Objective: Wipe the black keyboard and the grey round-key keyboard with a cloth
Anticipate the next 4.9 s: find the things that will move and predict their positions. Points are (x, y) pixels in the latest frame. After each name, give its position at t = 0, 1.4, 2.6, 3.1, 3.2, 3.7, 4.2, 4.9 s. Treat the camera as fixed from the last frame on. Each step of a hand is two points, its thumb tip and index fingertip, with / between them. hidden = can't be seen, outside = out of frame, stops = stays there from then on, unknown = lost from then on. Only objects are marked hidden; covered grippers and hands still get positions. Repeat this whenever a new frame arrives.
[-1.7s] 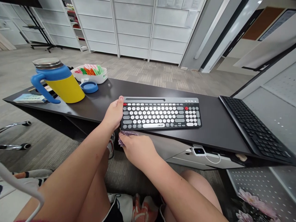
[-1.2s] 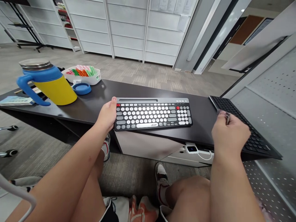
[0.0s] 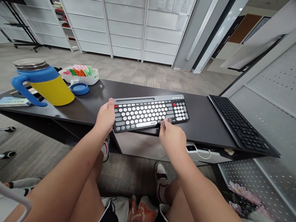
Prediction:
purple patterned cloth: (165, 123) (136, 127) (119, 134) (119, 135) (119, 135) (120, 137) (117, 143) (118, 139)
right hand: (163, 125)/(165, 121) (133, 132)/(137, 124) (118, 141)/(118, 128) (117, 143)/(116, 130) (117, 143)/(116, 130) (119, 145)/(113, 128) (118, 144)/(112, 128) (118, 141)/(116, 126)

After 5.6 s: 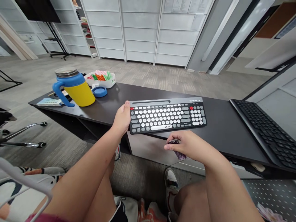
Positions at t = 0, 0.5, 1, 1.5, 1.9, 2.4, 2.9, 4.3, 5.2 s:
grey round-key keyboard: (167, 115) (168, 116) (167, 116) (169, 118) (173, 120) (183, 124) (184, 121) (190, 128) (190, 130)
purple patterned cloth: (179, 151) (182, 154) (182, 143) (204, 119) (218, 113) (192, 117) (195, 115) (168, 122) (166, 125)
left hand: (129, 100)/(136, 106) (127, 102)/(134, 106) (125, 103)/(131, 110) (128, 104)/(135, 108) (131, 105)/(138, 107) (140, 112)/(147, 112) (145, 116)/(149, 112) (145, 112)/(151, 114) (144, 114)/(150, 117)
right hand: (165, 146)/(170, 147) (169, 149)/(170, 152) (176, 141)/(172, 141) (219, 111)/(207, 111) (219, 111)/(224, 107) (190, 118)/(190, 108) (192, 116)/(188, 107) (172, 127)/(164, 115) (178, 132)/(164, 117)

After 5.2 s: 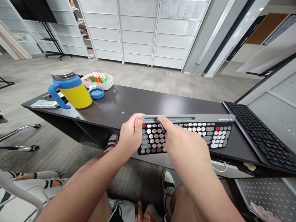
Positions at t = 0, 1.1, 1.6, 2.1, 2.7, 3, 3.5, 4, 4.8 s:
grey round-key keyboard: (185, 133) (176, 133) (175, 133) (176, 133) (181, 134) (183, 135) (185, 137) (176, 153) (175, 155)
purple patterned cloth: (162, 128) hidden (197, 126) (198, 121) (159, 122) (148, 122) (145, 122) (158, 128) (186, 142)
left hand: (140, 117)/(146, 119) (139, 112)/(141, 122) (138, 111)/(141, 121) (137, 111)/(140, 122) (140, 114)/(141, 124) (140, 115)/(140, 125) (141, 116)/(142, 126) (146, 115)/(142, 127) (148, 116)/(143, 127)

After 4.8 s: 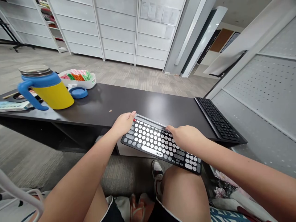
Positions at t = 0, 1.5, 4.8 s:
grey round-key keyboard: (161, 142) (161, 142) (151, 113)
purple patterned cloth: (168, 131) (170, 134) (196, 109)
left hand: (136, 112)/(132, 122) (137, 114)/(134, 123) (112, 107)/(115, 114)
right hand: (179, 135)/(170, 131) (175, 135)/(169, 132) (193, 107)/(191, 107)

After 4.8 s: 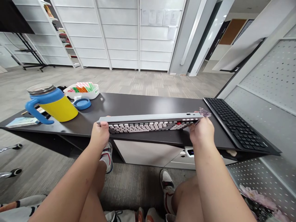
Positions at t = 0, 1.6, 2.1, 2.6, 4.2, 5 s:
grey round-key keyboard: (150, 123) (162, 117) (163, 117) (164, 117) hidden (143, 123)
purple patterned cloth: (204, 114) (122, 128) (121, 126) (127, 129) (183, 123) (182, 124)
left hand: (105, 121)/(113, 125) (129, 127)/(126, 132) unknown
right hand: (200, 112)/(198, 112) (127, 134)/(118, 121) (120, 134)/(113, 130) (134, 128)/(125, 122) (184, 120)/(180, 122) (182, 122)/(178, 120)

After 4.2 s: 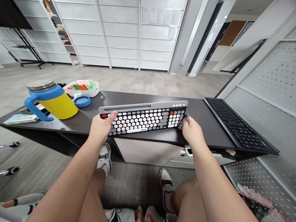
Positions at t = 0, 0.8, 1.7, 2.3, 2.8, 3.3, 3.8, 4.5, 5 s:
purple patterned cloth: (184, 121) (183, 123) (145, 134) (113, 138) (101, 141) (103, 137) (129, 135) (180, 128) (187, 127)
right hand: (185, 119)/(181, 121) (183, 121)/(179, 119) (149, 138)/(148, 126) (115, 141)/(113, 128) (96, 148)/(101, 131) (108, 137)/(102, 132) (136, 135)/(126, 131) (183, 130)/(178, 122) (193, 128)/(186, 122)

